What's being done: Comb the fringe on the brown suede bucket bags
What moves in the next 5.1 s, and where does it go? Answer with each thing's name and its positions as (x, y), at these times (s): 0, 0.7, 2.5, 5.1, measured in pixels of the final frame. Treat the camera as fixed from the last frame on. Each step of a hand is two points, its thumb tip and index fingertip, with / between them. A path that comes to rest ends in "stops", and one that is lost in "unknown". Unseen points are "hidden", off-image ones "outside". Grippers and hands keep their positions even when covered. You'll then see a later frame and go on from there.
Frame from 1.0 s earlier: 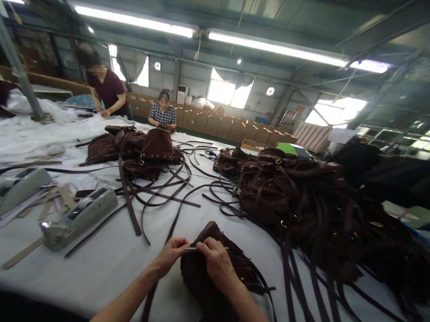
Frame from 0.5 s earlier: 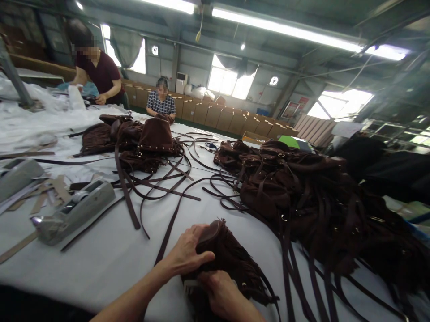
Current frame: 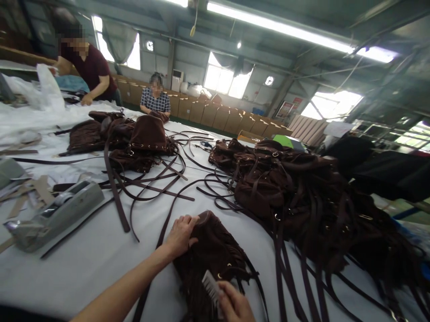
brown suede fringed bucket bag: (210, 261) (208, 259) (201, 260) (192, 261)
small pale comb: (212, 289) (217, 272) (216, 270) hidden
left hand: (194, 236)/(200, 221) (193, 256)/(189, 251) (187, 231)/(184, 222) (195, 294)/(184, 269)
right hand: (215, 291)/(207, 291) (225, 274)/(219, 275) (220, 280)/(214, 267) unknown

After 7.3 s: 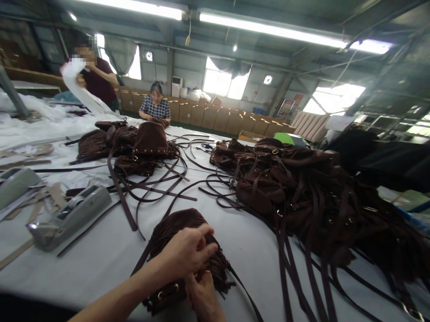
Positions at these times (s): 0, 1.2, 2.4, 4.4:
left hand: (205, 245)/(205, 238) (189, 248)/(182, 265) (181, 252)/(178, 264) (167, 236)/(168, 226)

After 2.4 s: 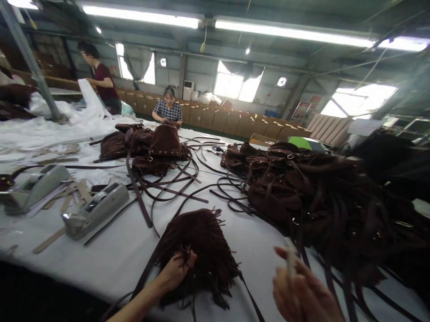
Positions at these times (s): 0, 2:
left hand: (193, 253)/(191, 265) (181, 236)/(181, 227)

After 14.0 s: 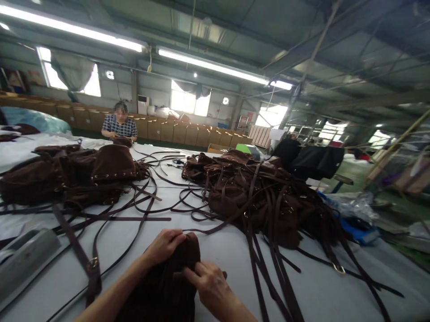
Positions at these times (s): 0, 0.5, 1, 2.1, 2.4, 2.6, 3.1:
brown suede fringed bucket bag: (167, 282) (170, 251) (174, 251) (161, 238) (165, 244) (164, 250) (171, 255)
small pale comb: (180, 276) (199, 269) (224, 260) (219, 237) (217, 232) (190, 231) hidden
left hand: (184, 234)/(176, 244) (169, 210)/(166, 220) (165, 210)/(161, 222) (154, 187)/(150, 199) (166, 194)/(157, 208) (174, 202)/(160, 214) (179, 200)/(170, 213)

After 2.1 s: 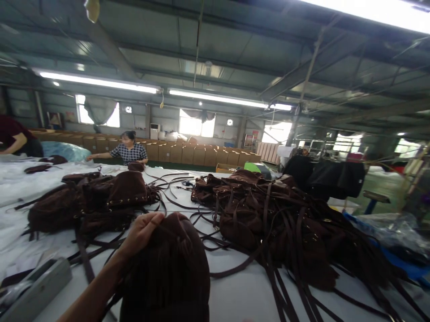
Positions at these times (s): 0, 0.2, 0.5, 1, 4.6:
brown suede fringed bucket bag: (169, 271) (174, 278) (173, 285) (179, 292) outside
small pale comb: (229, 270) (227, 264) (198, 262) hidden outside
left hand: (163, 215)/(159, 227) (174, 221)/(165, 236) (182, 230)/(168, 243) (187, 227)/(178, 242) (283, 318)/(275, 311)

